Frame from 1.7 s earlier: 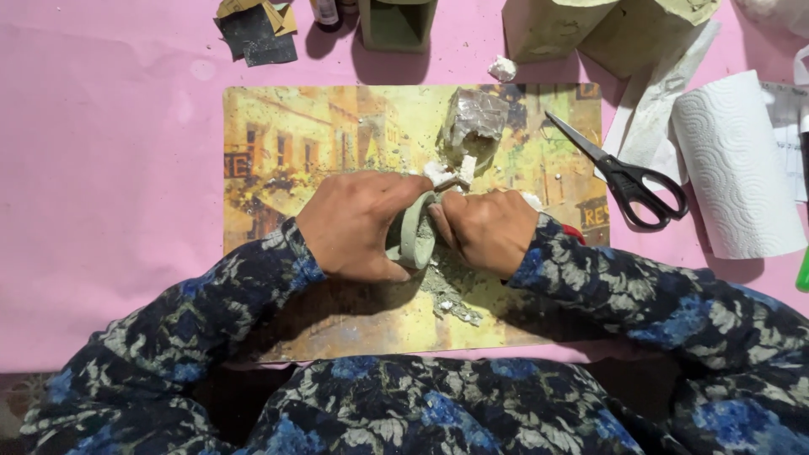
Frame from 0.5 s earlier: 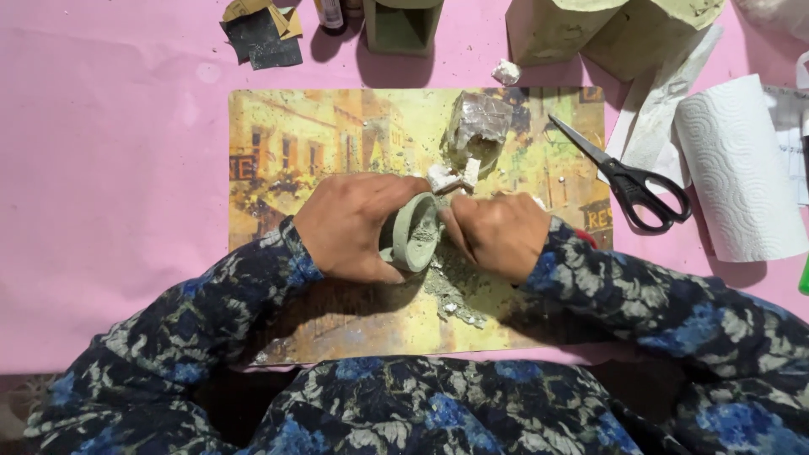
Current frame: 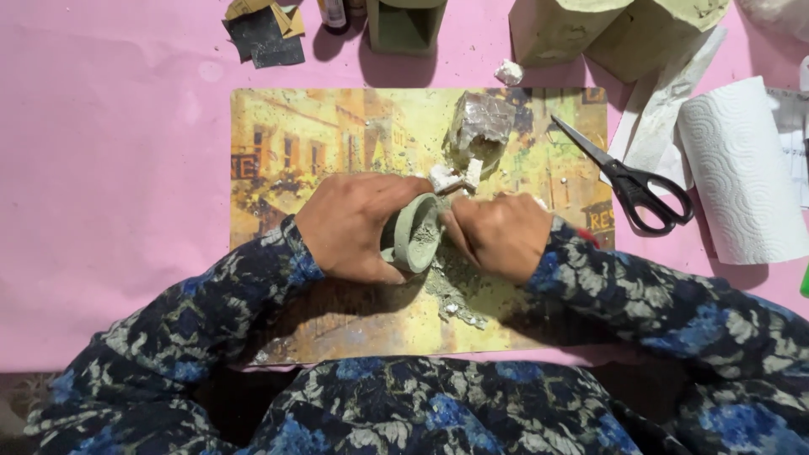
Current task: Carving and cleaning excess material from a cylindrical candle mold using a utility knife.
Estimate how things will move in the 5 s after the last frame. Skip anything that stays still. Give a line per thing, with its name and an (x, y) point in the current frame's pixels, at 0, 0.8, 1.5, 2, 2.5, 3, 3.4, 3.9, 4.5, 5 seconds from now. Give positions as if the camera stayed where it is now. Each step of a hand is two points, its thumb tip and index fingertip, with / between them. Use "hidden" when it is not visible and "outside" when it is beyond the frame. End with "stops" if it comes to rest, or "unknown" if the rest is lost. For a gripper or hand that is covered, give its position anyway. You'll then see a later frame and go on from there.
gray-green cylindrical candle mold: (403, 234) (403, 234) (403, 237) (404, 234) (405, 235) (405, 235) (404, 235) (396, 228) (407, 229) (399, 216)
red utility knife: (584, 236) (572, 201) (579, 228) (581, 237) (583, 245) (567, 204) (564, 176) (641, 208) (595, 215) (565, 219)
left hand: (411, 268)/(430, 189) (401, 274)/(428, 190) (401, 275)/(430, 194) (403, 271)/(430, 194) (407, 268)/(431, 190) (399, 272)/(431, 192) (400, 273)/(431, 189) (402, 269)/(419, 187) (415, 235)/(421, 174) (420, 252)/(414, 172)
right hand: (443, 220)/(472, 229) (444, 208)/(471, 204) (444, 221)/(469, 225) (441, 229)/(468, 238) (438, 229)/(466, 236) (441, 213)/(468, 206) (438, 211)/(464, 195) (487, 194)/(522, 205) (459, 209)/(493, 218) (436, 212)/(462, 214)

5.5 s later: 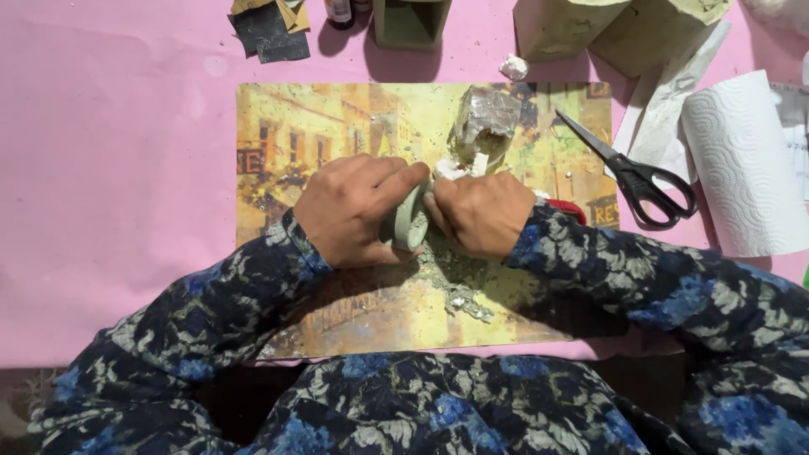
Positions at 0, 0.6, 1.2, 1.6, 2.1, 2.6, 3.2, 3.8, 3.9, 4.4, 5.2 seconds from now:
gray-green cylindrical candle mold: (403, 216) (403, 216) (405, 216) (402, 217) (402, 218) (400, 215) (401, 215) (396, 188) (393, 170) (419, 155) (417, 218)
red utility knife: (559, 210) (556, 199) (560, 196) (556, 198) (560, 206) (565, 210) (578, 210) (591, 209) (617, 212) (643, 231) (526, 183)
left hand: (421, 253)/(421, 170) (416, 261)/(422, 171) (414, 258)/(424, 171) (414, 259)/(424, 174) (414, 258)/(422, 172) (412, 254)/(420, 171) (412, 257)/(423, 168) (410, 193)/(430, 159) (411, 188)/(444, 165) (398, 158)/(469, 211) (420, 180)/(438, 193)
right hand: (431, 207)/(456, 203) (426, 216)/(453, 201) (436, 203)/(456, 190) (434, 205)/(456, 192) (432, 202)/(457, 203) (436, 207)/(461, 206) (430, 207)/(452, 216) (453, 192)/(483, 197) (473, 190)/(503, 200) (500, 208)/(523, 213) (503, 208)/(526, 183)

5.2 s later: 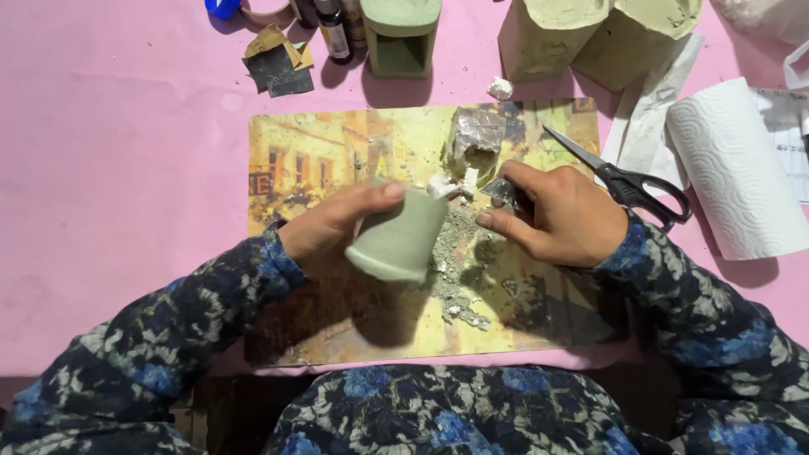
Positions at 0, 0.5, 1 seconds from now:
red utility knife: (508, 195) (505, 217) (455, 228)
left hand: (394, 196)/(423, 206) (400, 297)/(421, 189) (368, 285)/(405, 199)
right hand: (485, 221)/(509, 194) (499, 231)/(505, 222) (455, 240)/(475, 241)

